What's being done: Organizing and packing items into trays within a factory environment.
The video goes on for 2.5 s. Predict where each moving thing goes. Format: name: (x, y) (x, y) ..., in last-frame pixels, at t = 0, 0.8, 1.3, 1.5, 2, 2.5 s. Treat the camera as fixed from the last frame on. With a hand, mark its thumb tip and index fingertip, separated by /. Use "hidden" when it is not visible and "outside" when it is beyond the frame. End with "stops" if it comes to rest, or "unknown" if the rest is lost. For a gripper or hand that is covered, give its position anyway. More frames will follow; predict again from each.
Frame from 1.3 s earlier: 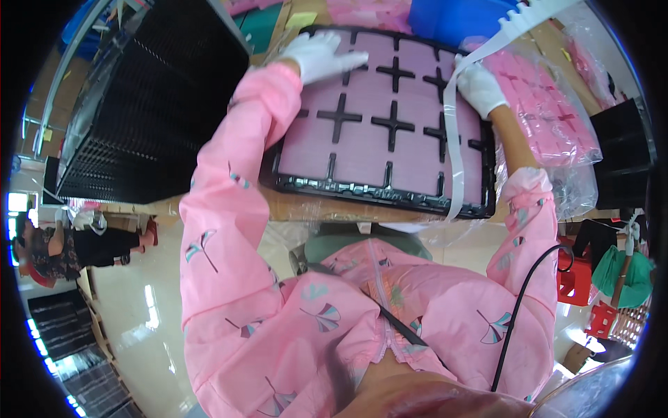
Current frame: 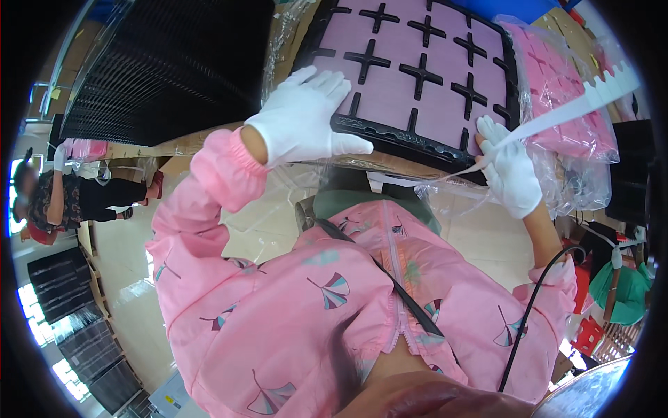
black tray with pink foam liner: (413, 65) (413, 65) (413, 65) (413, 65) (425, 69) outside
long white notched strip: (503, 143) (508, 115) (515, 116) (530, 154) (554, 192) (560, 168)
left hand: (353, 153)/(338, 85) (355, 154)/(339, 83) (426, 164)/(443, 107) (442, 161)/(466, 119) (437, 154)/(442, 128) outside
right hand: (484, 163)/(484, 136) (477, 163)/(481, 137) (470, 187)/(471, 142) (519, 204)/(509, 179) (539, 225)/(529, 206) (546, 215)/(539, 193)

